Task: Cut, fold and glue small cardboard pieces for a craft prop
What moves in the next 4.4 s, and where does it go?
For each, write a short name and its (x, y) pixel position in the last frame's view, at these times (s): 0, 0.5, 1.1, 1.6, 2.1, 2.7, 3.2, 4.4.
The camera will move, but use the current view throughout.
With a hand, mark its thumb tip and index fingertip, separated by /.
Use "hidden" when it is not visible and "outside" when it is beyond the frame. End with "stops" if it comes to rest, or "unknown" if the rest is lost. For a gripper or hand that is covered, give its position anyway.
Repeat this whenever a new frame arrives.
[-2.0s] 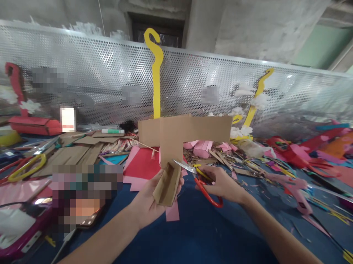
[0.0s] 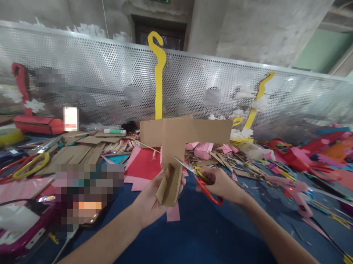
red and yellow handled scissors: (200, 177) (205, 179) (216, 172) (212, 178) (209, 181) (208, 181) (207, 182) (198, 169)
folded cardboard trough: (170, 186) (172, 189) (174, 186) (171, 182) (176, 190) (173, 187) (173, 189) (177, 198)
flat L-shaped cardboard sheet: (192, 132) (200, 136) (194, 137) (190, 137) (204, 148) (203, 146) (204, 147) (215, 142)
left hand: (169, 169)/(179, 170) (173, 170)/(181, 169) (172, 170)/(178, 167) (167, 169)/(172, 164) (176, 174)/(181, 171) (172, 171)/(181, 170) (174, 171)/(182, 173) (191, 146)/(188, 151)
right hand: (196, 188)/(205, 185) (205, 204)/(197, 171) (204, 180)/(201, 166) (207, 186)/(205, 172) (204, 188)/(203, 179) (204, 192)/(201, 174) (203, 191)/(204, 185) (195, 175)/(192, 174)

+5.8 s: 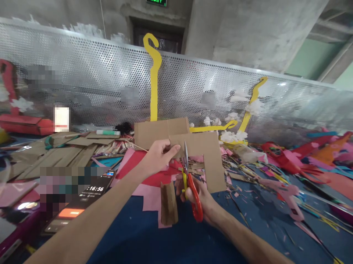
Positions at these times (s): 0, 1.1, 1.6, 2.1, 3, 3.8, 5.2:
red and yellow handled scissors: (188, 178) (186, 178) (185, 180) (186, 179) (197, 168) (193, 183) (192, 183)
flat L-shaped cardboard sheet: (208, 147) (208, 148) (208, 151) (209, 152) (188, 161) stops
small cardboard end piece: hidden hidden hidden hidden (160, 161) (159, 171) (160, 170)
left hand: (182, 147)/(176, 156) (179, 143)/(175, 152) (180, 144)/(173, 153) (181, 145)/(173, 153) (165, 161)/(162, 156) (168, 172)/(165, 170) (168, 173)/(170, 170)
right hand: (186, 190)/(179, 180) (183, 185)/(179, 184) (181, 186)/(178, 183) (183, 185)/(178, 184) (191, 178)/(193, 172) (189, 194)/(198, 187) (190, 193)/(201, 189)

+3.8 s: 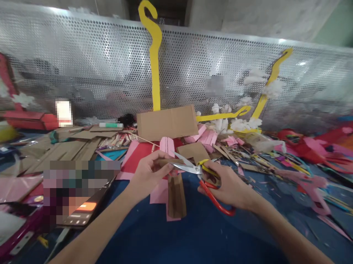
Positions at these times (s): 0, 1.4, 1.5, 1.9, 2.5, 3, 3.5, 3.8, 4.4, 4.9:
red and yellow handled scissors: (203, 176) (202, 177) (202, 177) (205, 167) (208, 179) (228, 178) stops
folded cardboard trough: (176, 196) (176, 196) (176, 196) (176, 196) (176, 196) (179, 193) (187, 189) (186, 177) (191, 181) (189, 182)
small cardboard end piece: (164, 164) (166, 163) (166, 163) (170, 161) (174, 167) (175, 168) (176, 163) (170, 156) (189, 171) (188, 170)
left hand: (174, 165)/(172, 163) (175, 166)/(177, 162) (176, 167)/(177, 163) (169, 159)/(172, 157) (171, 167)/(175, 164) (171, 167)/(177, 168) (170, 163)/(174, 160) (169, 160)/(172, 155) (180, 181)/(192, 172) (181, 176)/(190, 171)
right hand: (198, 187)/(208, 180) (199, 186)/(212, 182) (198, 185)/(211, 182) (204, 172)/(209, 174) (201, 178)/(199, 176) (191, 196)/(183, 168) (190, 182)/(187, 165) (191, 177)/(198, 180) (193, 184)/(199, 186) (192, 179)/(189, 171)

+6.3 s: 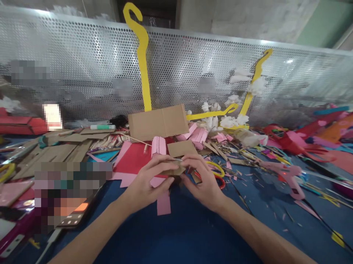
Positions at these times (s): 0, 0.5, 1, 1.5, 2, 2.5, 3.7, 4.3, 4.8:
folded cardboard trough: (176, 178) (176, 178) (177, 179) (179, 196) (174, 192) (177, 191) (190, 187) stops
small cardboard end piece: (176, 169) (176, 167) (177, 169) (176, 165) (182, 165) (185, 166) (177, 175) stops
left hand: (171, 178)/(181, 169) (170, 178)/(179, 165) (170, 178)/(184, 166) (180, 180)/(180, 157) (180, 178)/(182, 162) (181, 181)/(180, 159) (176, 184)/(181, 161) (176, 188)/(178, 165) (176, 188)/(179, 168)
right hand: (184, 174)/(181, 165) (184, 173)/(180, 166) (189, 169)/(183, 167) (183, 168)/(183, 168) (190, 167)/(187, 164) (192, 171)/(190, 168) (196, 178)/(192, 185) (199, 179)/(193, 184) (196, 178)/(191, 183)

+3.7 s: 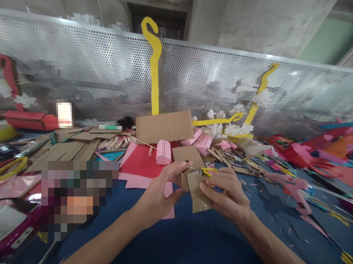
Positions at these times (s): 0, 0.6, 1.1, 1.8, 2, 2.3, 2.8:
folded cardboard trough: (197, 192) (198, 191) (197, 190) (191, 183) (179, 184) (170, 183) (172, 178)
small cardboard end piece: (185, 180) (186, 182) (185, 181) (181, 176) (167, 153) stops
left hand: (183, 188)/(189, 166) (183, 192)/(187, 170) (183, 192)/(188, 173) (182, 186)/(185, 169) (171, 167)/(177, 159) (166, 164)/(181, 163) (164, 164)/(180, 161)
right hand: (202, 184)/(199, 190) (207, 185)/(200, 189) (203, 184)/(199, 188) (207, 177)/(207, 175) (209, 173)/(209, 168) (205, 173)/(202, 168) (202, 167)/(199, 165)

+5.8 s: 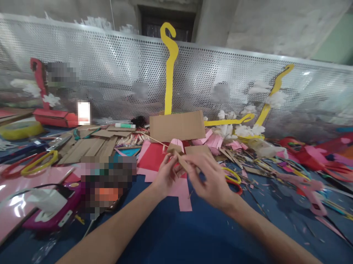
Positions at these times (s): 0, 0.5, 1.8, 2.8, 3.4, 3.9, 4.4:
red and yellow handled scissors: (229, 178) (217, 174) (228, 163) (220, 173) (221, 173) (224, 171) (223, 170)
folded cardboard trough: (184, 164) (186, 166) (183, 167) (192, 181) (188, 182) (188, 178) (187, 174)
small cardboard end piece: (174, 149) (178, 148) (190, 155) (193, 166) (191, 167) (189, 163) (187, 161)
left hand: (178, 155)/(175, 152) (179, 157)/(185, 153) (185, 161)/(188, 151) (195, 171)/(200, 159) (193, 172)/(200, 162) (190, 169)/(198, 160) (190, 166)/(194, 155)
right hand: (191, 168)/(181, 160) (217, 170)/(215, 169) (223, 172)/(230, 156) (220, 176)/(221, 165) (227, 176)/(223, 173) (228, 171)/(228, 171) (224, 175)/(225, 166)

